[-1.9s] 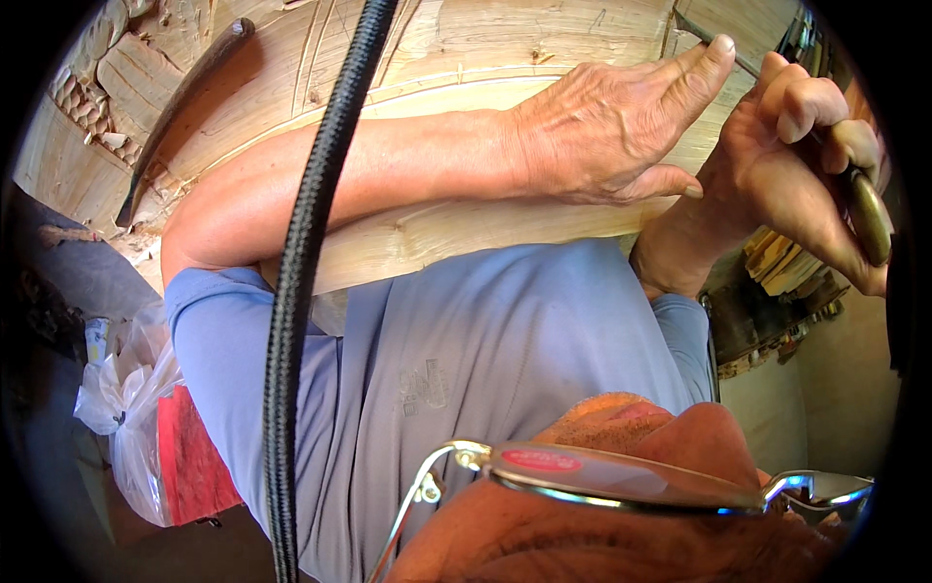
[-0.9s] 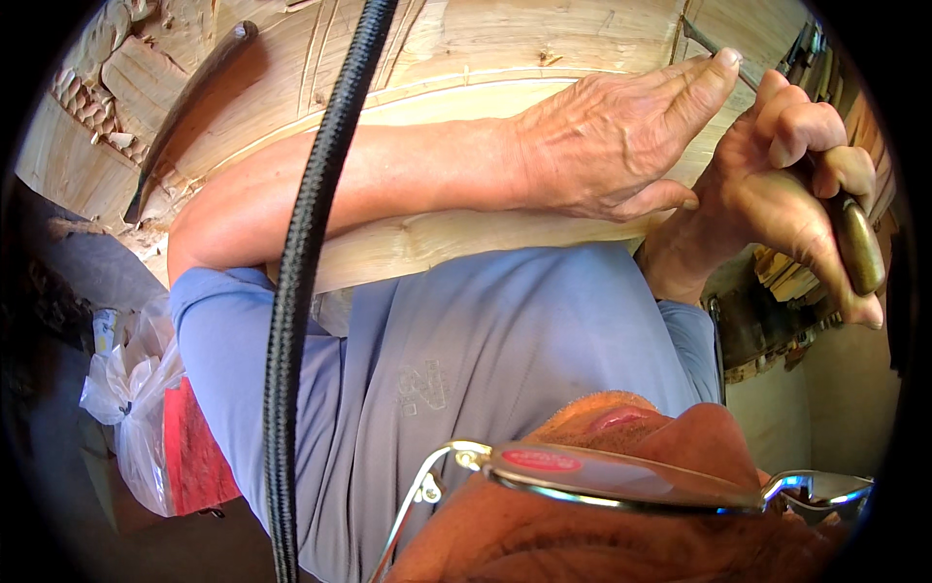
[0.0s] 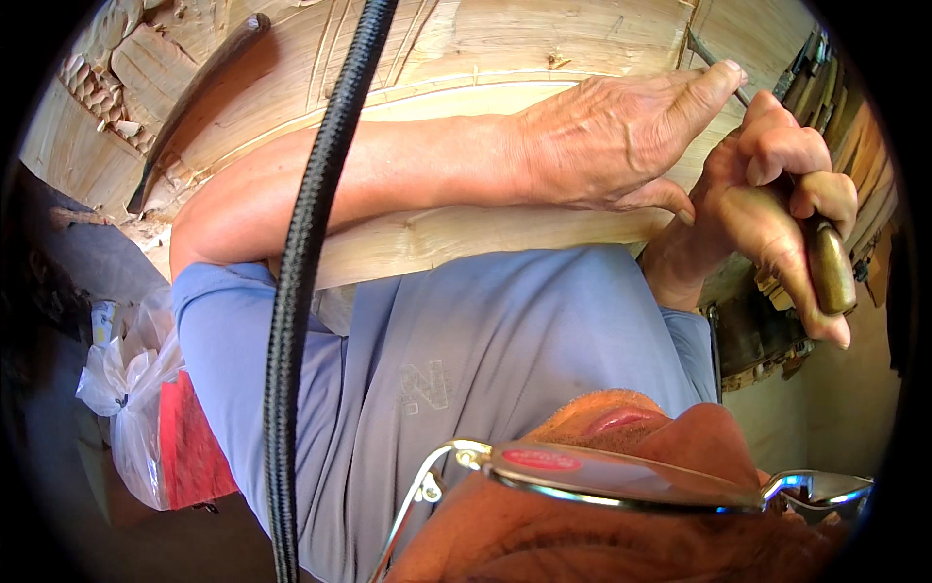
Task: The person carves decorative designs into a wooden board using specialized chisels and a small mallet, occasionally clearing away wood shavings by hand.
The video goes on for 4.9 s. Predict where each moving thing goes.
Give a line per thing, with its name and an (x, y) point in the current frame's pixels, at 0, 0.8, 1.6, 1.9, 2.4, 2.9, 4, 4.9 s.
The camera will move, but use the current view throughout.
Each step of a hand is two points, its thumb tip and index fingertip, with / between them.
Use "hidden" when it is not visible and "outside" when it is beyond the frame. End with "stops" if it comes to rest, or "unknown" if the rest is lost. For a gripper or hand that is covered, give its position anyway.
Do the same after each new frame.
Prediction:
narrow curved chisel with olive-brown handle: (762, 124) (750, 129) (747, 140) (765, 143) (766, 110) (748, 109) (719, 228) (651, 163)
left hand: (682, 211)/(731, 75) (675, 212)/(739, 88) (666, 226)/(718, 104) (672, 250)/(749, 92) (684, 228)/(742, 56) (658, 226)/(717, 60) (646, 224)/(733, 175) (629, 146)/(666, 150)
right hand: (818, 357)/(805, 195) (804, 362)/(789, 203) (810, 357)/(788, 213) (815, 375)/(804, 227) (844, 355)/(816, 188) (834, 355)/(806, 190) (710, 378)/(728, 270) (629, 201)/(666, 178)

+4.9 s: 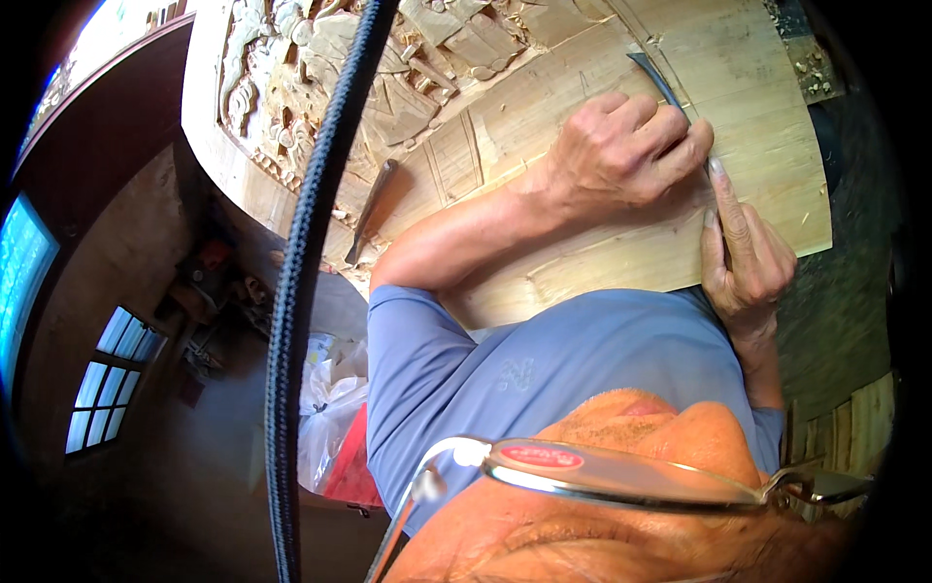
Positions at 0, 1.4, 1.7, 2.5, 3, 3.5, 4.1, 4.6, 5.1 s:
narrow curved chisel with olive-brown handle: (705, 157) (703, 142) (698, 137) (695, 136) (705, 155) (700, 133) (730, 233) (737, 51) (716, 35)
left hand: (678, 151)/(703, 134) (680, 139)/(685, 119) (679, 137)/(682, 117) (674, 129)/(686, 107) (679, 149)/(695, 126) (678, 135)/(693, 112) (712, 207)/(726, 180) (734, 220)/(677, 49) (723, 180)/(653, 23)
right hand: (720, 214)/(713, 164) (726, 189)/(699, 142) (723, 190)/(697, 141) (716, 181)/(688, 130) (726, 203)/(702, 151) (724, 186)/(701, 133) (704, 421)/(751, 261) unknown

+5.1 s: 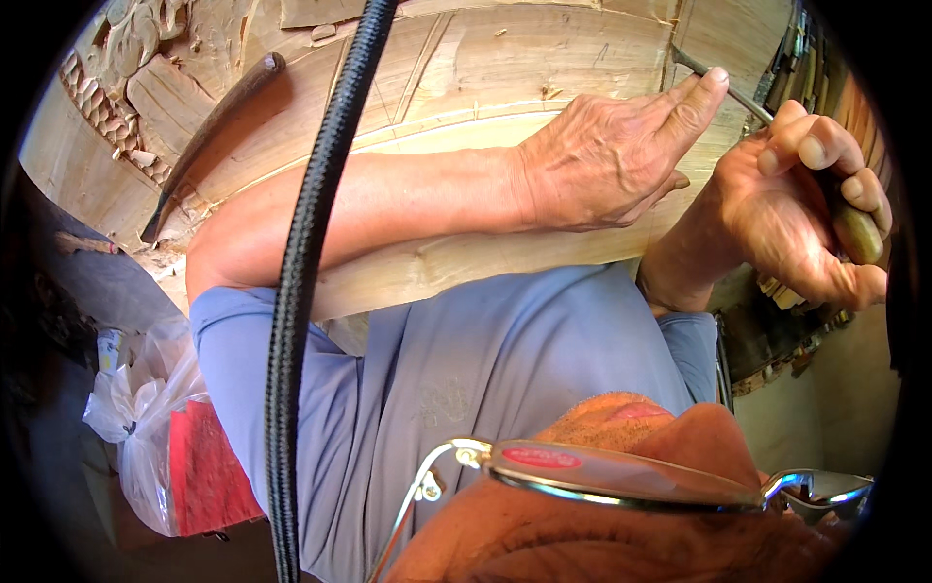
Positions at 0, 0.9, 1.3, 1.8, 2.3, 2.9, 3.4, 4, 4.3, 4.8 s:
narrow curved chisel with olive-brown handle: (769, 121) (759, 124) (756, 122) (745, 139) (738, 149) (759, 131) (759, 128) (760, 128) (753, 135) (732, 153)
left hand: (669, 184)/(728, 74) (677, 200)/(731, 73) (674, 206)/(727, 71) (662, 217)/(715, 101) (666, 225)/(721, 111) (676, 212)/(742, 81) (680, 209)/(741, 76) (676, 213)/(735, 81) (673, 220)/(733, 92) (655, 232)/(715, 119)
right hand: (888, 299)/(848, 178) (862, 361)/(819, 209) (869, 364)/(826, 203) (854, 357)/(803, 223) (830, 377)/(786, 231) (845, 388)/(817, 224) (849, 382)/(819, 222) (868, 371)/(822, 217) (861, 371)/(814, 219) (817, 381)/(774, 237)

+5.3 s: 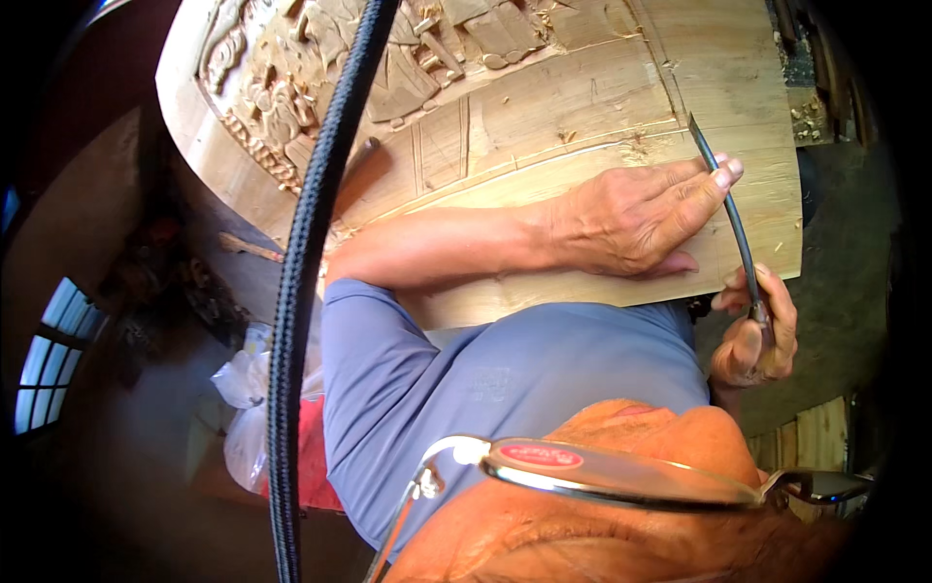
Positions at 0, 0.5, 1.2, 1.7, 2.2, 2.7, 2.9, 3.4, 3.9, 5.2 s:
narrow curved chisel with olive-brown handle: (735, 226) (693, 199) (698, 193) (691, 188) (686, 179) (673, 159) (679, 176) (668, 163) (809, 191) (686, 136)
left hand: (688, 264)/(730, 175) (662, 180)/(704, 162) (671, 176)/(680, 163) (669, 168)/(673, 156) (665, 160)/(673, 147) (658, 152)/(666, 135) (660, 157)/(674, 145) (654, 148)/(670, 131) (679, 161)/(690, 81) (610, 230)/(601, 197)
right hand: (753, 324)/(774, 257) (703, 248)/(710, 202) (708, 234)/(704, 193) (704, 230)/(696, 188) (694, 225)/(689, 182) (688, 217)/(676, 169) (695, 225)/(685, 177) (678, 211)/(673, 162) (791, 238)/(804, 205) (685, 162)/(687, 133)

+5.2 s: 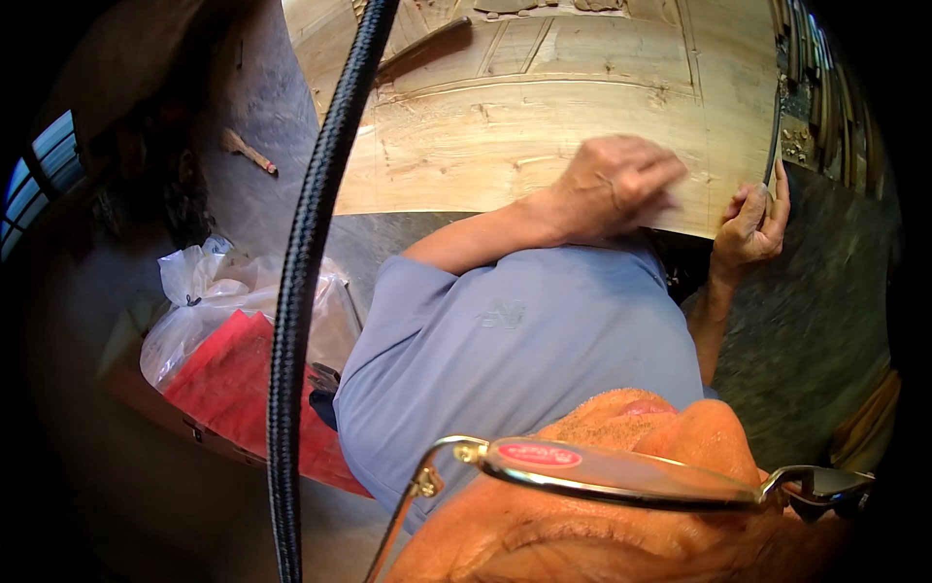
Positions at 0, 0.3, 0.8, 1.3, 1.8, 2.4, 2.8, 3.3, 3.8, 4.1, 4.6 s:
narrow curved chisel with olive-brown handle: (770, 163) (765, 167) (862, 163) hidden hidden hidden hidden hidden hidden hidden hidden
left hand: (676, 211)/(681, 175) (641, 166)/(642, 119) (625, 152)/(628, 107) (611, 141)/(616, 96) (597, 130)/(600, 85) (439, 64)/(408, 30) (583, 149)/(579, 85) (589, 149)/(584, 88) (590, 147)/(586, 89) (597, 149)/(594, 90) (651, 162)/(647, 102)
right hand: (762, 184)/(772, 161) (757, 188)/(770, 160) (875, 198)/(862, 177) unknown

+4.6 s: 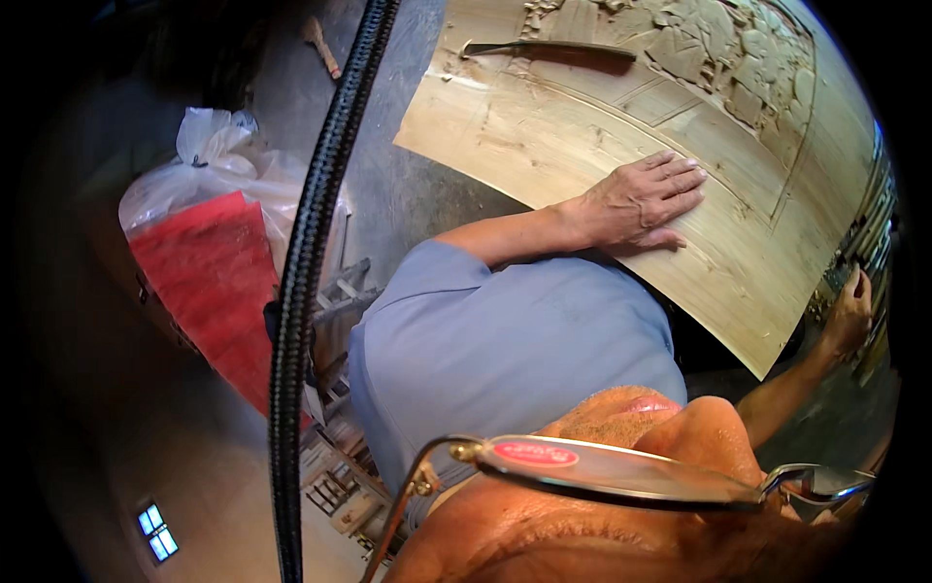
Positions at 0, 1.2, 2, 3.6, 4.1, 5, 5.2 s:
wide flat chisel with dark brown handle: (548, 48) (686, 129) (805, 316) hidden (780, 316) (807, 337) (805, 334)
left hand: (677, 252)/(695, 199) (611, 120)/(617, 111) (629, 161)/(622, 153) (680, 371)/(733, 363) (742, 379)/(770, 350) (763, 401)/(764, 348) (763, 399)/(760, 345)
right hand: (853, 270)/(858, 268) (734, 278)/(781, 268) (817, 385)/(822, 367) unknown

